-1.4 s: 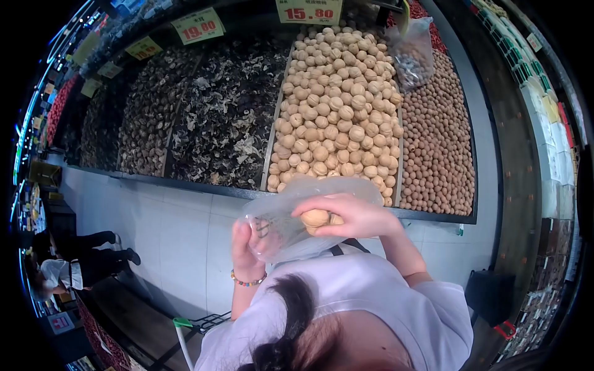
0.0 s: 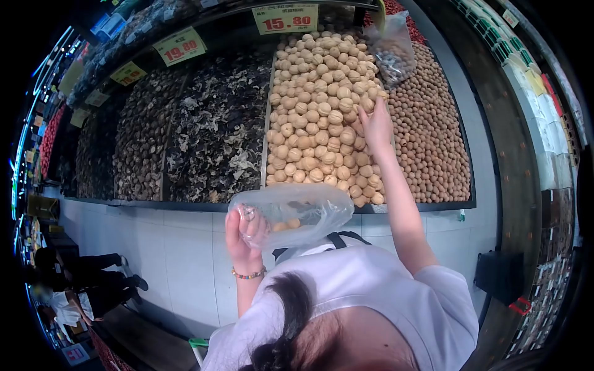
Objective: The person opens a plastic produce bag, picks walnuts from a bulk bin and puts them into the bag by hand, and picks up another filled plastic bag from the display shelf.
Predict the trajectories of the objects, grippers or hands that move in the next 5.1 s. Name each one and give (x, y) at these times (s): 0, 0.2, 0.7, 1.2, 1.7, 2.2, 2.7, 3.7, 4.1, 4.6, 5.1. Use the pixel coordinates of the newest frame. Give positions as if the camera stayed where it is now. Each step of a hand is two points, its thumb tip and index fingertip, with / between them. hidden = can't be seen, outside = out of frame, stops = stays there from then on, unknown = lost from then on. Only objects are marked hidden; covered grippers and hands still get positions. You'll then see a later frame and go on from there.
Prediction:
clear plastic produce bag: (292, 215) (292, 214) (278, 215) (281, 220) (301, 217) (305, 244) (291, 232) (258, 226) (262, 226) (261, 226) (298, 199)
small handful of walnuts: (286, 224) (287, 224) (278, 225) (285, 227) (302, 218) hidden hidden (350, 114) hidden hidden hidden
left hand: (228, 208)/(239, 223) (227, 207)/(237, 228) (207, 229)/(225, 240) (208, 234)/(228, 245) (214, 242)/(245, 240) (293, 267)/(305, 264) (272, 242)/(279, 255) (186, 244)/(204, 248) (188, 243)/(206, 242) (193, 268)/(210, 246) (241, 237)/(254, 179)
right hand: (361, 108)/(374, 98) (357, 113)/(364, 102) (351, 111)/(356, 95) (401, 126)/(403, 117) (362, 193)/(353, 198) (290, 255)/(283, 248) (287, 251)/(279, 243) (347, 119)/(352, 108) (351, 110)/(356, 90) (327, 219)/(307, 168) (354, 171)/(336, 159)

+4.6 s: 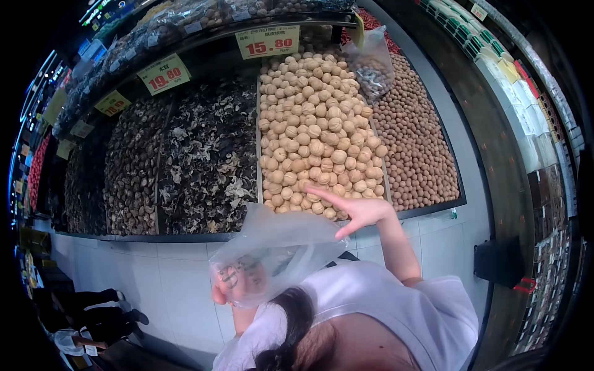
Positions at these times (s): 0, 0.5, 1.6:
clear plastic produce bag: (278, 252) (312, 223) (423, 153)
left hand: (214, 302)/(229, 278) (264, 266)/(266, 209) (395, 187)/(390, 164)
right hand: (336, 238)/(310, 192) (357, 190)/(338, 180) (428, 103)/(432, 96)

